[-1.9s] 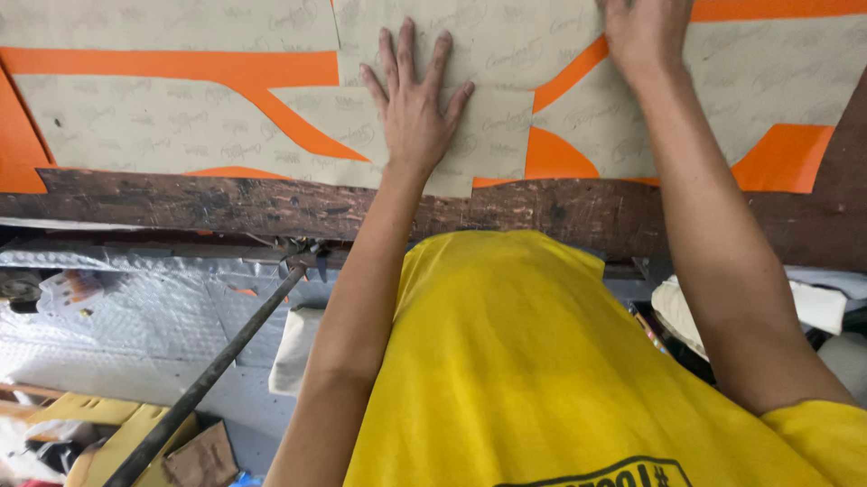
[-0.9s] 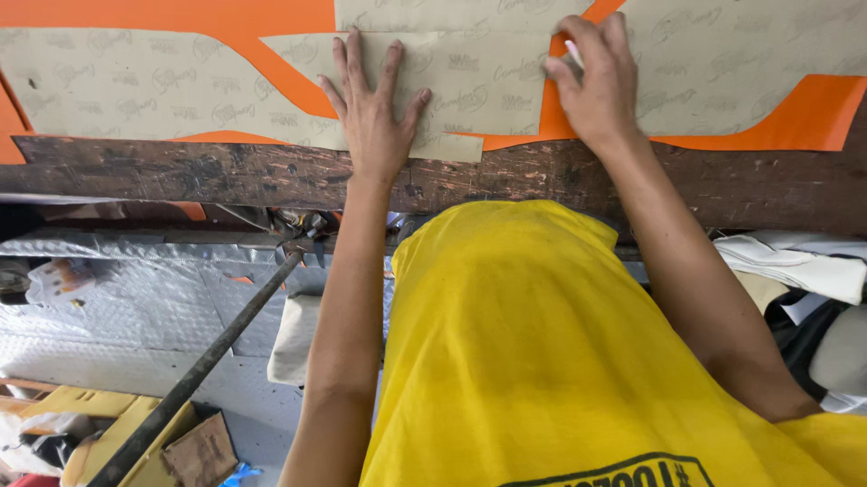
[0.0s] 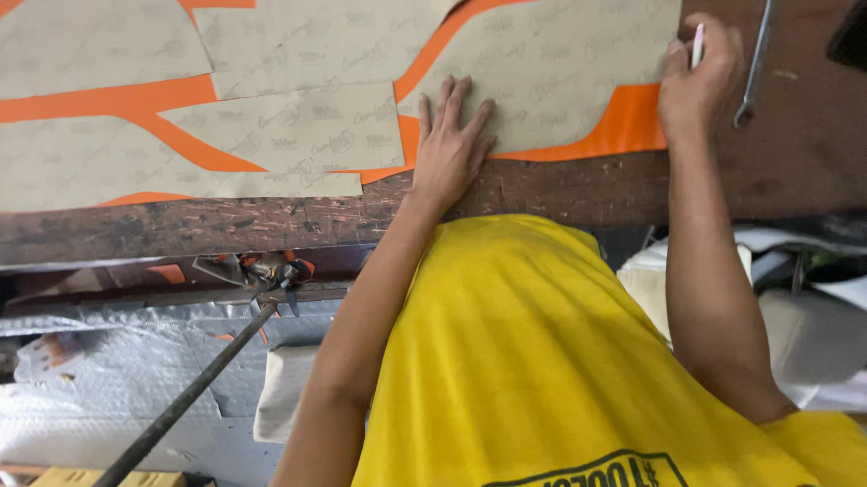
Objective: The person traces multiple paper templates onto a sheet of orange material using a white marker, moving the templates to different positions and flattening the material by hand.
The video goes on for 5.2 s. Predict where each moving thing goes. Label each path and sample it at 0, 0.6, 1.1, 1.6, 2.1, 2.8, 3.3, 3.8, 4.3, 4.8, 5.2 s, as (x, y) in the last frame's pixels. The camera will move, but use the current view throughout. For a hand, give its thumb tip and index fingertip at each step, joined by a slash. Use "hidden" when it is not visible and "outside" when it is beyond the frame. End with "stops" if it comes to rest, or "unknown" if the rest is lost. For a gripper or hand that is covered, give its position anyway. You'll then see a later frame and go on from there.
white marker: (698, 45) (469, 76) outside outside outside outside outside outside outside (457, 60) (409, 101)
blade-shaped paper template: (305, 129) (303, 151) (281, 135) (298, 101) (298, 101) (298, 101) (298, 111) (323, 120) (308, 135) stops
large notched paper template: (325, 38) (325, 38) (325, 38) outside outside outside outside outside (361, 36) stops
curved paper template with pointed tip: (549, 74) (560, 79) (576, 58) (576, 58) (576, 58) (576, 58) (576, 58) (576, 58) (576, 58) (573, 54) (557, 51)
left hand: (485, 139)/(484, 103) (333, 149)/(274, 128) (327, 105)/(269, 78) (362, 38)/(309, 2) outside outside (357, 38)/(313, 3) (436, 57)/(411, 15) (350, 111)/(325, 77) (323, 142)/(278, 121) (331, 190)/(282, 189)
right hand: (673, 51)/(685, 25) (461, 84)/(450, 52) (454, 8)/outside outside outside outside outside outside outside (450, 64)/(436, 43) (405, 110)/(390, 88)

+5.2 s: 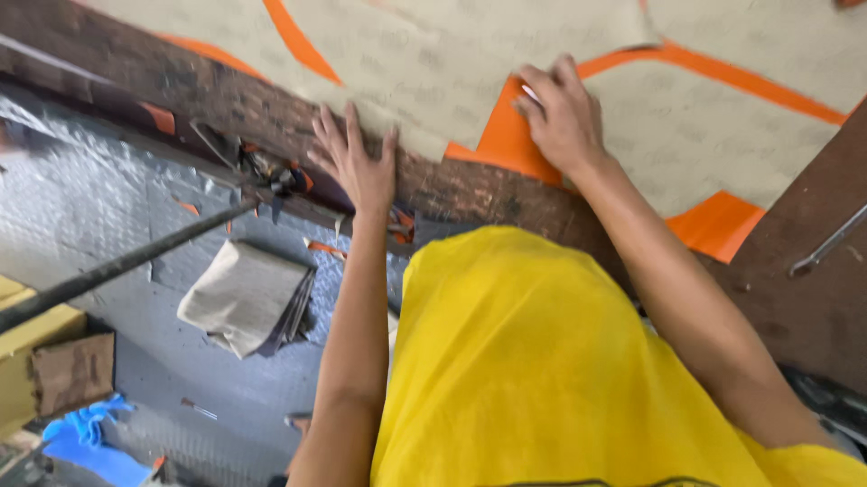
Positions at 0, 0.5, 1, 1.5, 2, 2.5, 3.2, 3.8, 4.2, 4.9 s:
white marker: (531, 95) (492, 62) (473, 88) (454, 114) (441, 116) (458, 131) (459, 132) (466, 143) (465, 139) (502, 127)
blade-shaped paper template: (406, 68) (413, 64) (552, 28) (553, 10) stops
long paper template with narrow tail: (203, 20) (243, 29) (298, 59) (296, 38) outside outside outside outside outside outside
left hand: (394, 127)/(348, 96) (395, 124)/(350, 92) (400, 124)/(356, 93) (329, 86)/(298, 58) (275, 42)/(239, 4) (244, 21)/outside outside outside outside outside
right hand: (521, 101)/(522, 71) (481, 71)/(492, 60) outside (445, 126)/(445, 100) (431, 127)/(436, 106) (443, 133)/(445, 117) (444, 137)/(448, 113) (449, 144)/(453, 120) (449, 141)/(455, 117) (484, 120)/(494, 100)

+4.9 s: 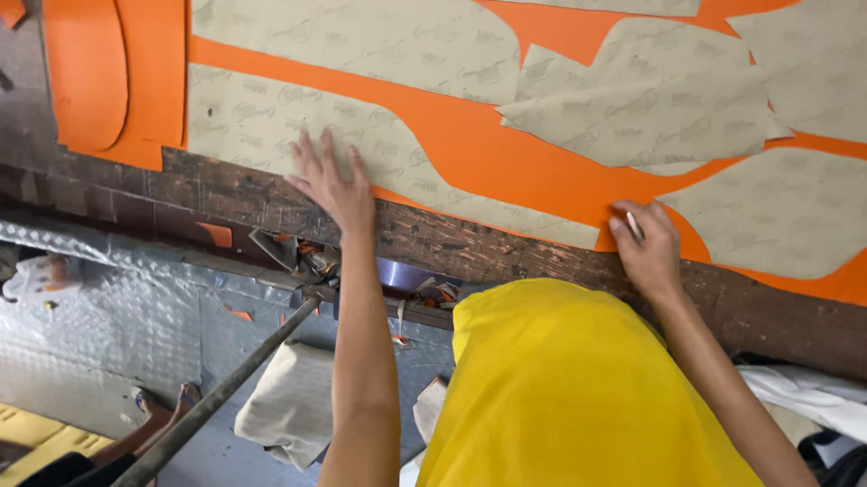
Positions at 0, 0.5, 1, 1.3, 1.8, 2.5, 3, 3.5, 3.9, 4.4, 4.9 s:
white marker: (634, 226) (749, 99) (658, 198) (653, 194) (724, 156) (721, 128) (777, 125) (775, 121) (770, 117) (764, 113) (724, 84)
blade-shaped paper template: (650, 119) (633, 99) (557, 163) (536, 168) (553, 174) stops
large notched paper template: (657, 61) (657, 61) (657, 61) (657, 61) (657, 61) (665, 66) (657, 70) (680, 67) (686, 69) (683, 78) (688, 84)
curved paper template with pointed tip: (786, 210) (786, 210) (786, 210) (786, 210) (783, 188) (795, 191) stops
elongated paper template with rounded hump: (373, 38) (373, 38) (373, 38) (369, 40) (361, 45) (360, 48) (341, 45) (333, 49) stops
left hand: (353, 146)/(327, 125) (522, 106)/(516, 82) (465, 137)/(462, 118) (428, 90)/(409, 55) (413, 74)/(376, 30) (351, 55)/(300, 27) (487, 89)/(487, 48) (530, 96)/(530, 53) (541, 89)/(544, 46) (601, 117)/(606, 75) (596, 27)/outside
right hand: (614, 223)/(619, 205) (718, 102)/(753, 80) (634, 198)/(656, 193) (630, 194)/(652, 176) (702, 156)/(724, 135) (689, 136)/(728, 102) (752, 125)/(771, 108) (750, 126)/(766, 115) (745, 124)/(763, 116) (748, 117)/(757, 114) (699, 95)/(722, 57)

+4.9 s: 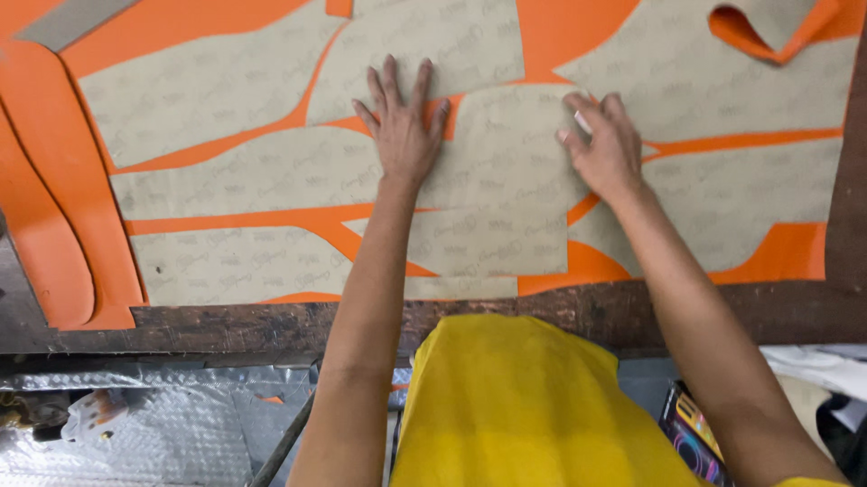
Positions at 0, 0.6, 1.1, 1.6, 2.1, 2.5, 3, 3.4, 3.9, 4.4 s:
white marker: (583, 123) (569, 115) (621, 120) (711, 225) (739, 218) (856, 106) hidden hidden hidden hidden
large notched paper template: (515, 152) (499, 141) (507, 139) (506, 157) (549, 129) (549, 129) (558, 99) (543, 107) (538, 116) (525, 120)
curved paper template with pointed tip: (711, 203) (711, 203) (711, 203) (679, 210) (712, 186) (670, 201) stops
large template with curled orange-backed end: (718, 78) (718, 78) (718, 78) (718, 78) (718, 78) (728, 64) (775, 35) (748, 49) (742, 50) (736, 50)
left hand: (444, 104)/(426, 65) (324, 110)/(308, 74) (412, 172)/(411, 144) (503, 183)/(514, 154) (643, 155)/(670, 123) (714, 115)/(711, 70) (642, 125)/(622, 82) (637, 117)/(612, 80) (625, 113)/(599, 79) (593, 104)/(560, 74)
right hand: (563, 137)/(570, 100) (550, 130)/(556, 92) (611, 119)/(612, 95) (695, 222)/(701, 212) (723, 212)/(738, 191) (833, 109)/(854, 79) (778, 89)/(799, 39) (743, 93)/(768, 46) (743, 91)/(763, 45) (738, 89)/(763, 41)

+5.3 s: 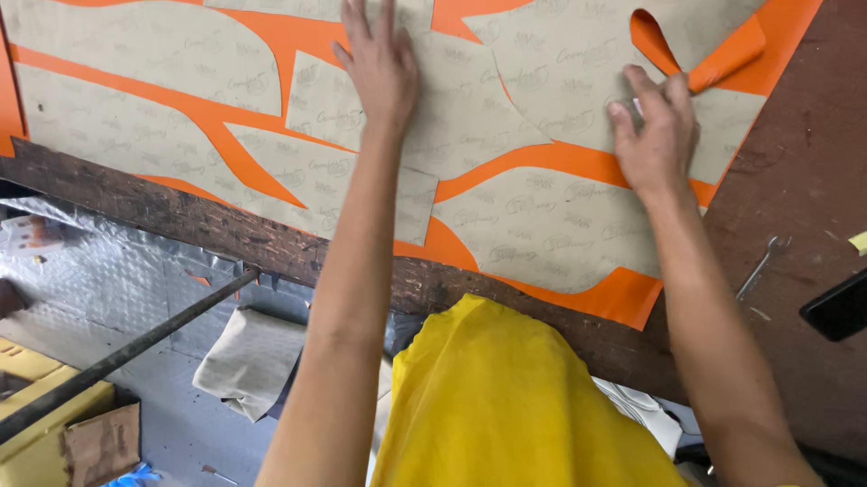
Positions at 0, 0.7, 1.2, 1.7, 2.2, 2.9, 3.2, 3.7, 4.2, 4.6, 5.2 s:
white marker: (638, 108) hidden hidden hidden hidden hidden hidden (532, 150) (650, 241) (683, 282) (632, 258)
blade-shaped paper template: (339, 185) (339, 185) (339, 185) (339, 185) (339, 185) (339, 185) (339, 185) (326, 181) (318, 217) (318, 217) (332, 217)
large notched paper template: (420, 106) (420, 106) (403, 87) (404, 85) (404, 83) (405, 91) (375, 209) stops
curved paper template with pointed tip: (558, 227) (558, 227) (558, 227) (558, 227) (558, 227) (558, 227) (558, 227) (558, 227) (557, 233) (545, 232) (543, 248)
large template with curled orange-backed end: (616, 81) (610, 85) (607, 90) (607, 88) (609, 86) (614, 90) (627, 106) (670, 169) stops
left hand: (402, 32)/outside outside (485, 107)/(460, 47) (484, 110)/(460, 51) (479, 109)/(454, 52) (476, 119)/(447, 63) (391, 114)/(369, 77) (402, 207)/(371, 171) (452, 232)/(454, 204) (507, 282)/(509, 241) (376, 223)/(328, 186)
right hand: (613, 111)/(630, 76) (584, 99)/(609, 52) (592, 93)/(618, 45) (590, 97)/(618, 50) (593, 95)/(618, 50) (596, 97)/(618, 49) (603, 91)/(625, 69) (522, 160)/(527, 128) (635, 243)/(639, 226) (670, 280)/(690, 259) (560, 261)/(573, 234)

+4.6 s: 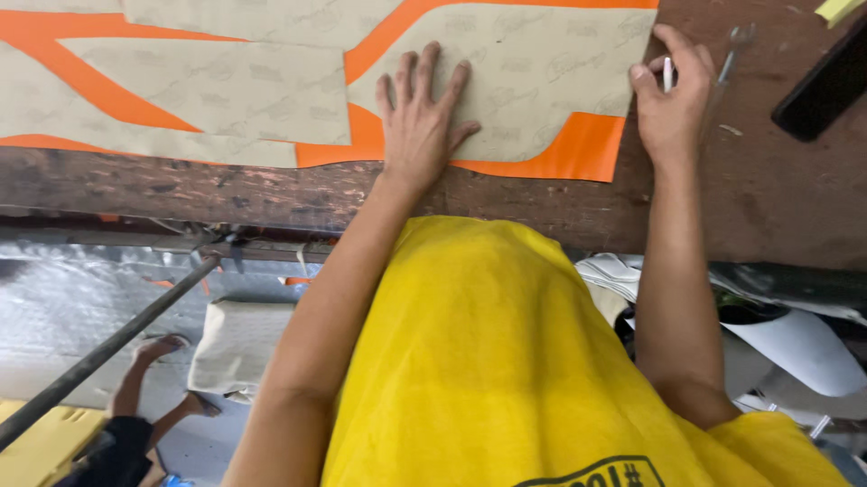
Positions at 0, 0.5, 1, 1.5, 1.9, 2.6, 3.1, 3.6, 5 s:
white marker: (668, 74) (606, 58) (545, 42) (483, 25) outside outside outside (333, 26) hidden
blade-shaped paper template: (237, 88) (259, 90) (231, 88) (226, 73) (213, 69) (217, 73) (213, 63) stops
large notched paper template: (271, 16) (271, 16) (271, 16) (271, 16) outside outside outside outside outside
curved paper template with pointed tip: (508, 78) (503, 85) (471, 81) (460, 68) (436, 52) (436, 52) (436, 52) (436, 52) (457, 42)
left hand: (475, 126)/(463, 65) (317, 103)/(248, 61) (285, 97)/(214, 60) (208, 67)/(179, 40) (250, 14)/outside (189, 34)/outside (202, 74)/(152, 34) (196, 53)/(162, 16) outside
right hand: (653, 79)/(671, 41) (526, 79)/(533, 35) (502, 75)/(502, 31) (468, 29)/outside outside outside (301, 67)/(289, 21) (325, 40)/(317, 5) (383, 6)/outside

